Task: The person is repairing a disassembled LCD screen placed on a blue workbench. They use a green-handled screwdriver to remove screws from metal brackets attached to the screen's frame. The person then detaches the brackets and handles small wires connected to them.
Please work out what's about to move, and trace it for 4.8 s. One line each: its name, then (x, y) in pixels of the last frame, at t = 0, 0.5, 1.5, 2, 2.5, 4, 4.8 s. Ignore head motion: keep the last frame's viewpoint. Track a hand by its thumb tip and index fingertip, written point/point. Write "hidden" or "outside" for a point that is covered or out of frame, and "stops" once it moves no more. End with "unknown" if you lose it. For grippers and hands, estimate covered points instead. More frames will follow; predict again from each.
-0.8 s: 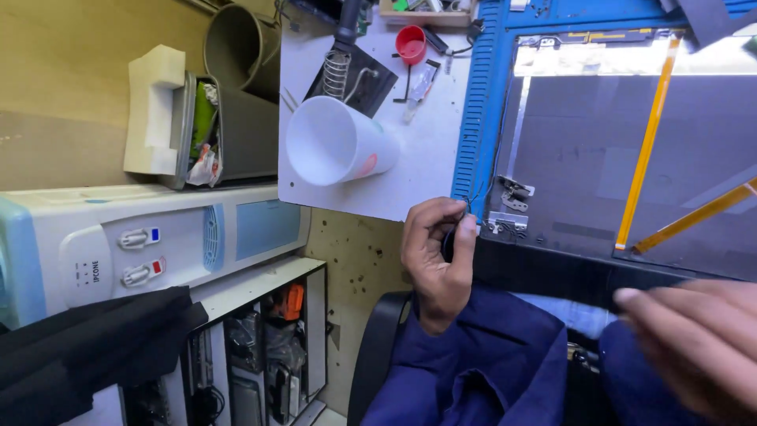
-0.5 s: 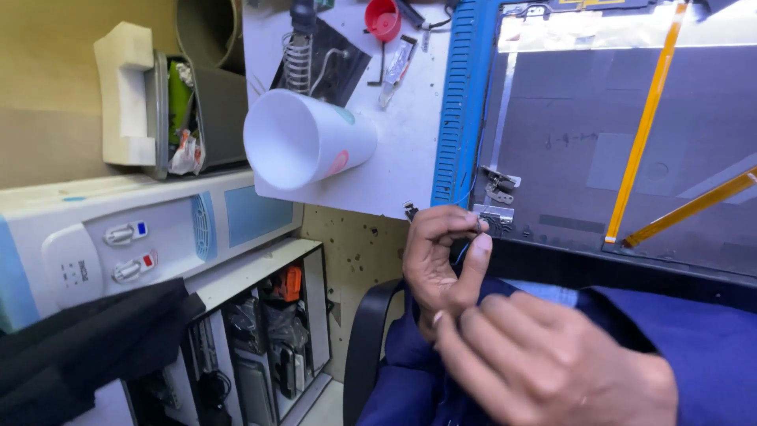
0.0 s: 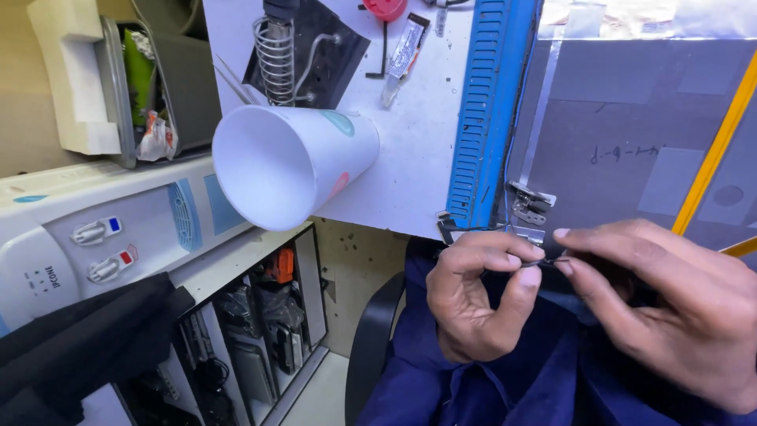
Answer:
thin black wire: (544, 262) (553, 250) (558, 260) (570, 252) (544, 263) (568, 258) (570, 264)
left hand: (531, 268)/(508, 266) (538, 247)/(541, 241) (529, 251)/(529, 248) (550, 246)/(551, 237) (560, 287)/(526, 257) (552, 251)/(557, 246) (544, 253)/(554, 250)
right hand: (568, 264)/(561, 238) (564, 261)/(570, 243) (616, 262)/(613, 254) (579, 270)/(593, 248) (564, 274)/(564, 249) (581, 275)/(588, 250) (599, 272)/(598, 256)

